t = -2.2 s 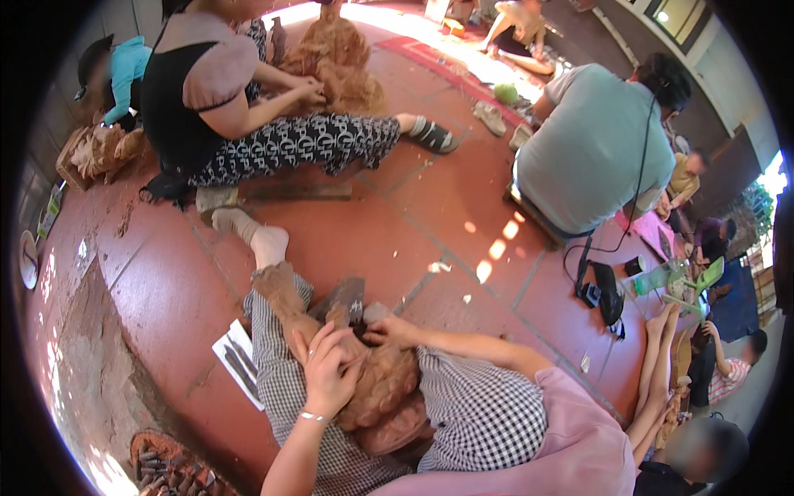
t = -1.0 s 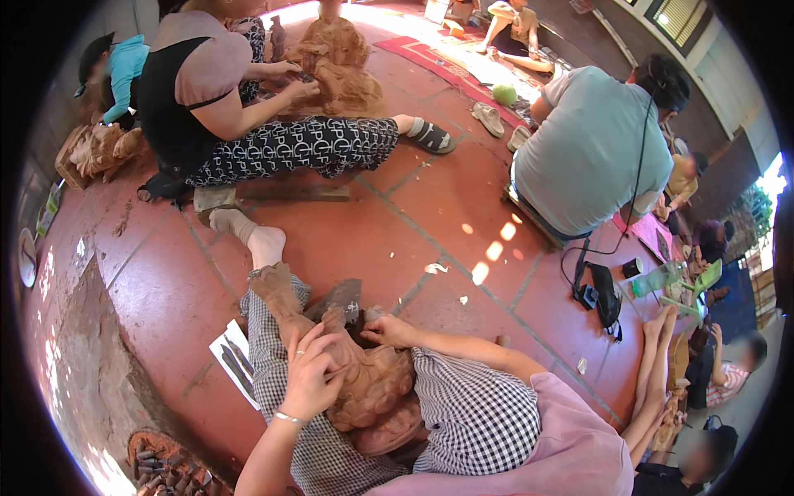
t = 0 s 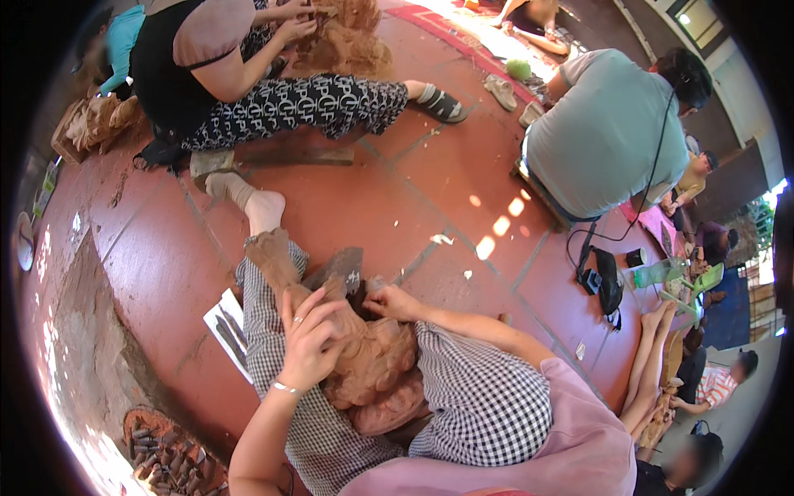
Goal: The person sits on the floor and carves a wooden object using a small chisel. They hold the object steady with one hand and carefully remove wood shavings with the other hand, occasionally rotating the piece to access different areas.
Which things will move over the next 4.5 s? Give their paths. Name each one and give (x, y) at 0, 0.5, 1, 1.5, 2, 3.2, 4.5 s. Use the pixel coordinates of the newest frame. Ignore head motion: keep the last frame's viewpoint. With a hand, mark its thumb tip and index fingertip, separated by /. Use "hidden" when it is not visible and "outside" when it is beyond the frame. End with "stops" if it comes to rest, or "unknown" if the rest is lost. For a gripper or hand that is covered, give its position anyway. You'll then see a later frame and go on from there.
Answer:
small flat scraping chisel: hidden hidden (286, 331) (317, 333) (326, 332) hidden (323, 300)
left hand: (343, 339)/(330, 342) (349, 332)/(342, 333) (292, 327)/(282, 321) (313, 327)/(312, 325) (320, 329)/(320, 330) (339, 314)/(332, 318) (325, 302)/(315, 304)

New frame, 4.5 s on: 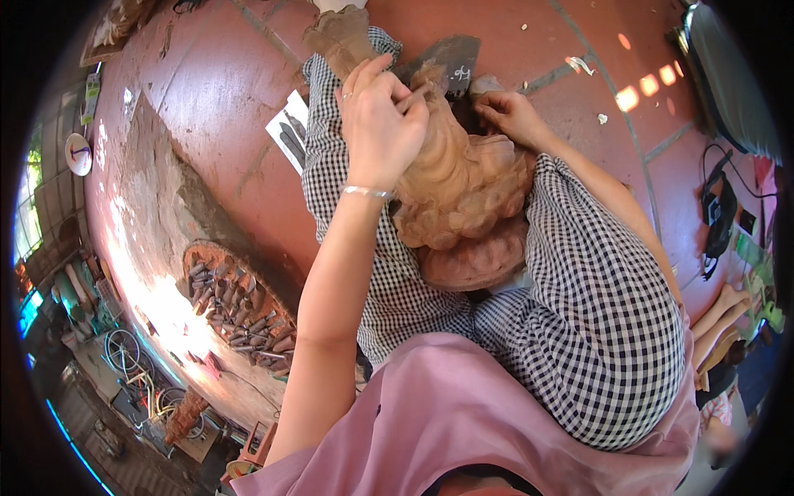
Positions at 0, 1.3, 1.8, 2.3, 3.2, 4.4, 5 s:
small flat scraping chisel: (413, 97) (393, 154) (419, 137) (446, 120) (453, 158) (438, 171) (374, 155)
left hand: (416, 100)/(400, 101) (404, 151)/(394, 151) (431, 148)/(417, 154) (442, 119)/(431, 130) (453, 149)/(437, 154) (438, 167)/(424, 175) (398, 153)/(373, 135)
right hand: (476, 108)/(475, 113) (482, 109)/(478, 111) (481, 110)/(478, 112) (481, 108)/(478, 111) (481, 108)/(477, 112) (482, 110)/(477, 113) (504, 94)/(495, 86)

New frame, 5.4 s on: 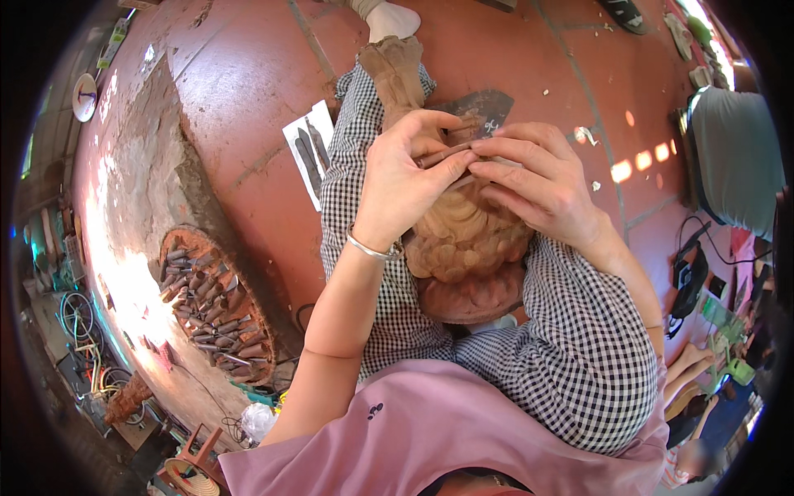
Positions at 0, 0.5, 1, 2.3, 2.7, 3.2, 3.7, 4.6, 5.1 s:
carved wooden statue: (452, 203) (452, 203) (438, 189) (433, 193) (430, 194) (437, 194) stops
small flat scraping chisel: (447, 154) (493, 160) (456, 177) (462, 190) (456, 194) (478, 197) (489, 189) (458, 208) (457, 204)
left hand: (464, 151)/(450, 129) (462, 111)/(469, 114) (414, 67)/(368, 34) stops
right hand: (496, 185)/(485, 159) (510, 161)/(503, 158) (489, 197)/(468, 182) (487, 213)/(452, 194) (487, 218)/(451, 197) (495, 217)/(468, 202) (506, 215)/(477, 201) (479, 223)/(464, 212) (475, 225)/(470, 216)

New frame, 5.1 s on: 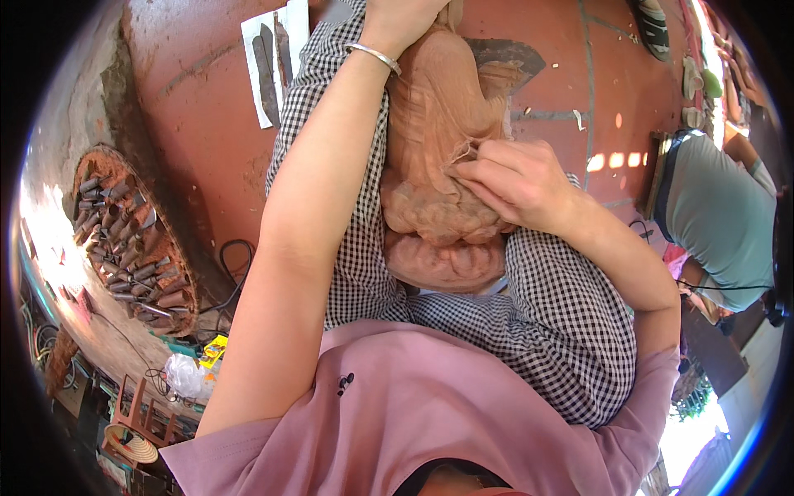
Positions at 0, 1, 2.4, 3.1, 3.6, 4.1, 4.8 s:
carved wooden statue: (439, 136) (442, 139) (441, 141) (455, 143) (466, 144) (467, 146) (454, 142)
small flat scraping chisel: (464, 156) (474, 163) (484, 158) (522, 137) (540, 126) (527, 123) (483, 141)
left hand: outside outside outside outside (456, 209)/(479, 178) (450, 166)/(443, 101) (433, 78)/(433, 31)
right hand: (477, 185)/(479, 175) (480, 191)/(491, 180) (495, 187)/(505, 176) (529, 163)/(534, 152) (544, 142)/(548, 137) (532, 136)/(524, 137) (493, 171)/(496, 156)

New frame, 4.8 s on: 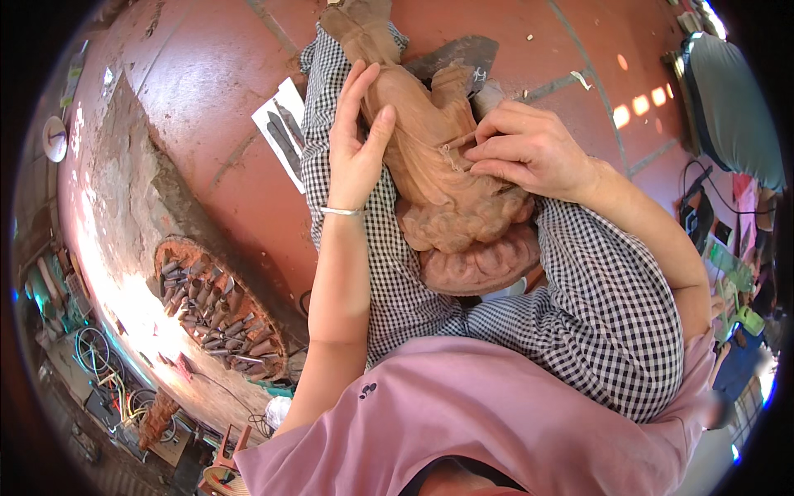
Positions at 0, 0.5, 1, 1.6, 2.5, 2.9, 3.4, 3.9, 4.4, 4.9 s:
small flat scraping chisel: (462, 145) (425, 155) (437, 149) (440, 127) (415, 124) (431, 140) (416, 148) (408, 148) (400, 147) (387, 136)
left hand: (395, 111)/(378, 71) (376, 90)/(372, 65) (358, 89)/(358, 69) (373, 85)/(371, 66) (372, 88)/(371, 69) (365, 89)/(366, 70) (367, 91)/(365, 72) (360, 94)/(356, 74) stops
right hand: (483, 168)/(479, 153) (452, 179)/(451, 168) (463, 177)/(444, 165) (454, 149)/(449, 141) (444, 154)/(440, 147) (450, 165)/(448, 156) (442, 155)/(437, 135) (425, 158)/(431, 141) (419, 157)/(424, 139) (410, 149)/(418, 135)

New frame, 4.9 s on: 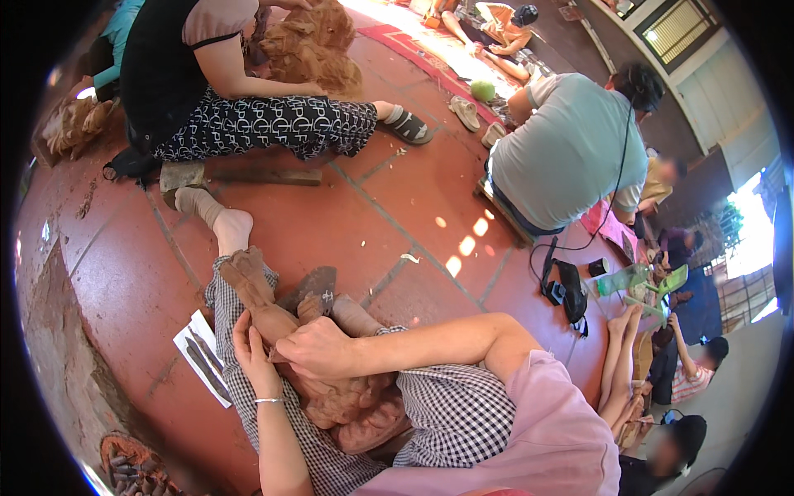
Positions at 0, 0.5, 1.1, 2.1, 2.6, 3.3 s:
small flat scraping chisel: (278, 356) (287, 365) (291, 353) (298, 347) (319, 358) (335, 346)
right hand: (296, 362)/(297, 351) (300, 367)/(303, 356) (308, 363)/(307, 354) (317, 357)/(317, 349) (329, 361)/(326, 353) (340, 345)/(334, 339)

